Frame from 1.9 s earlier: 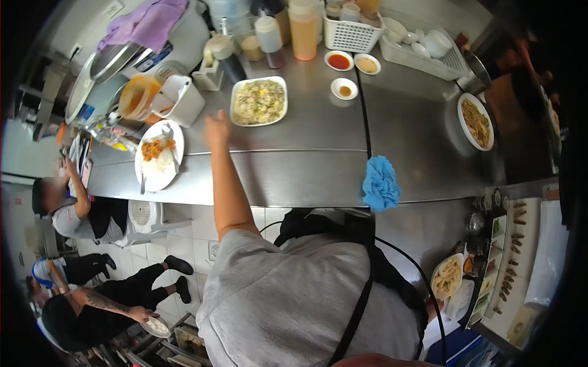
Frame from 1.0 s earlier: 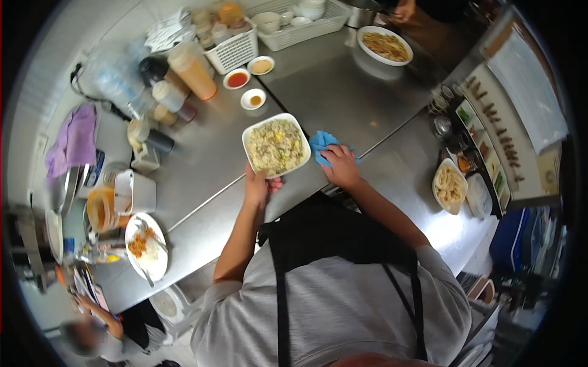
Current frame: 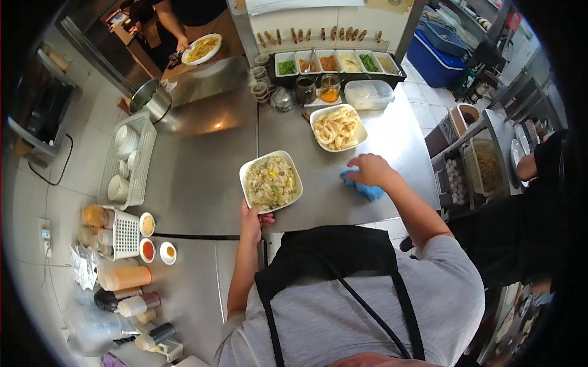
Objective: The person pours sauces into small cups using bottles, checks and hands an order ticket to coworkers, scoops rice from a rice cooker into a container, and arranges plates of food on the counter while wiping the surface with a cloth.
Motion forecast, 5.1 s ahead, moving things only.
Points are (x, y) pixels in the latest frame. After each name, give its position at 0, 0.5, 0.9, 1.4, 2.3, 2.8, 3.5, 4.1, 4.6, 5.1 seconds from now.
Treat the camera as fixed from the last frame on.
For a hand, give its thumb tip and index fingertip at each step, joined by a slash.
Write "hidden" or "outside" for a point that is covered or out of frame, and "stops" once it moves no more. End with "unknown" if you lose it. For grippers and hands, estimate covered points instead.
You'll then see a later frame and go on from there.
square white bowl of fried rice: (271, 182) (275, 179) (274, 180) (273, 179) (279, 161) (286, 131) stops
blue cloth: (364, 185) (365, 185) (365, 185) (365, 185) (365, 185) (365, 185) (365, 185) (334, 167) (321, 176) (261, 189)
wooden clothespin: (306, 117) (299, 110) (292, 104) (320, 102) (388, 42) (385, 40) stops
small white sauce cup: (168, 252) (168, 252) (168, 252) (168, 252) (168, 252) (168, 252) (168, 252) (168, 252) (167, 251) (187, 194)
left hand: (257, 206)/(253, 196) (260, 199)/(261, 194) (259, 199)/(261, 195) (257, 199)/(260, 195) (258, 178)/(265, 178) (268, 147)/(269, 148) (264, 156)/(269, 154) (239, 199)/(224, 202) (173, 244)/(156, 260) (150, 191)/(125, 195)
right hand: (348, 175)/(349, 166) (304, 120)/(304, 117) (295, 114)/(293, 111) (331, 109)/(323, 106) (395, 42)/(393, 40) (388, 39)/(388, 34) (371, 176)/(364, 167) (339, 192)/(325, 176) (328, 200)/(315, 188) (263, 214)/(251, 206)

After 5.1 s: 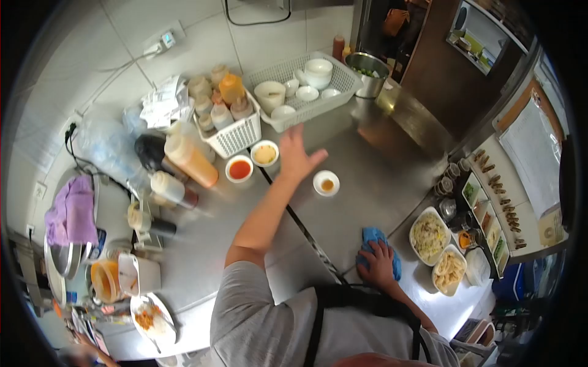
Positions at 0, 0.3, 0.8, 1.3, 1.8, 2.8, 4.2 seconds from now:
blue cloth: (378, 250) (377, 238) (379, 234) (373, 244) stops
squeeze bottle of brown sauce: (220, 76) (218, 73) (213, 67) (325, 86) (369, 176) (327, 111) (219, 74)
left hand: (323, 153)/(299, 124) (226, 67)/(206, 64) (222, 59)/(206, 58) (305, 71)/(290, 46) (345, 169)/(357, 168) (305, 98)/(291, 94) (290, 114)/(288, 113)
right hand: (361, 267)/(363, 254) (360, 254)/(361, 243) (360, 250)/(364, 239) (333, 141)/(353, 94) (393, 180)/(378, 163) (363, 193)/(379, 175) (333, 183)/(333, 180)

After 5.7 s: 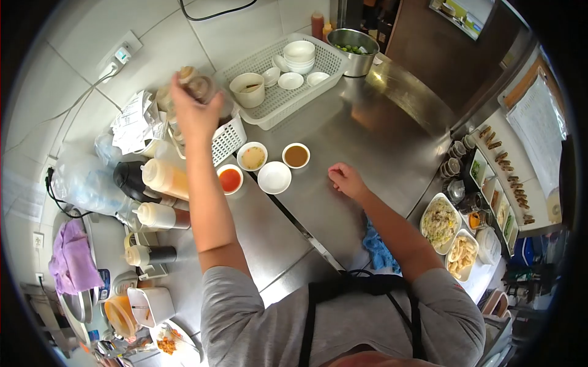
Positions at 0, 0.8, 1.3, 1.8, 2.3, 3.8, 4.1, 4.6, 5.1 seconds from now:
squeeze bottle of grey-brown sauce: (204, 94) (312, 165) (315, 160) (315, 165) (193, 94) (216, 125) stops
white paper order ticket: hidden hidden hidden hidden hidden (383, 1) (379, 57) hidden hidden
white paper order ticket: hidden hidden hidden hidden hidden outside (398, 13) (437, 121) (395, 178)
left hand: (216, 91)/(174, 77) (284, 168)/(296, 158) (285, 170)/(304, 157) (287, 170)/(303, 160) (219, 90)/(181, 88) (359, 7)/(358, 0) (364, 60)/(368, 52) unknown
right hand: (330, 175)/(329, 173) (316, 178)/(300, 152) (308, 169)/(302, 155) (315, 176)/(304, 158) (347, 185)/(349, 153) (401, 104)/(399, 73) (385, 104)/(415, 23) (447, 130)/(438, 119) (404, 183)/(397, 172)

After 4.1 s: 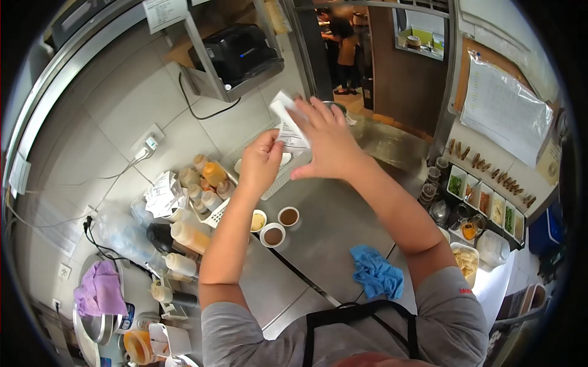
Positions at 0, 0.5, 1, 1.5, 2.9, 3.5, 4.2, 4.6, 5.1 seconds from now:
white paper order ticket: (291, 137) (115, 47) (113, 43) hidden hidden hidden hidden hidden hidden
white paper order ticket: (287, 109) (361, 160) (349, 212) (288, 293) hidden hidden hidden hidden hidden
left hand: (282, 142)/(285, 136) (108, 69)/(110, 67) (113, 42)/(96, 57) (253, 304)/(255, 291) unknown
right hand: (298, 163)/(294, 111) (369, 162)/(364, 157) (356, 214)/(352, 208) (292, 285)/(283, 281) unknown

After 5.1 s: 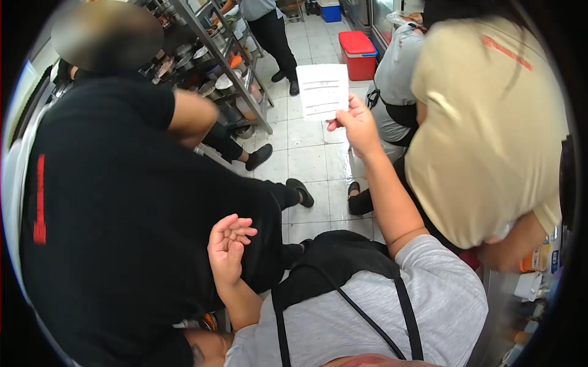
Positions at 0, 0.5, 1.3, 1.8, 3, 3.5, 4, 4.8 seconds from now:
white paper order ticket: (323, 92) (364, 64) (347, 29) (291, 5) outside outside hidden hidden
left hand: (238, 244)/(234, 216) (244, 211)/(230, 197) (222, 42)/(220, 41) (195, 25)/(186, 31) (192, 30)/(186, 37) (193, 25)/(186, 32) (191, 32)/(188, 36) (301, 51)/(299, 54)
right hand: (336, 109)/(332, 96) (371, 81)/(369, 72) (350, 36)/(350, 32) (296, 7)/(294, 5) outside outside outside (228, 3)/(230, 8)

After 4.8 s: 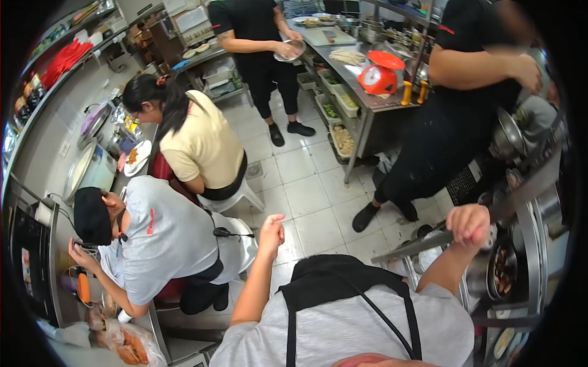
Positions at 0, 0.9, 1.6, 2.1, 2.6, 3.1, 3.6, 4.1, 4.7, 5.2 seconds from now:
left hand: (280, 220)/(284, 218) (243, 134)/(246, 135) (224, 98)/(225, 99) (221, 71)/(222, 72) (209, 70)/(209, 70) (197, 66)/(198, 67) (193, 54)/(195, 55) (193, 54)/(194, 55) (188, 46)/(188, 48) (181, 56)/(180, 58)
right hand: (481, 238)/(468, 236) (277, 56)/(275, 60) (247, 52)/(245, 53) (248, 48)/(245, 48) (238, 51)/(237, 52) (227, 48)/(227, 50) (222, 42)/(222, 44) (214, 45)/(213, 46) (201, 46)/(201, 49) (189, 57)/(188, 58)

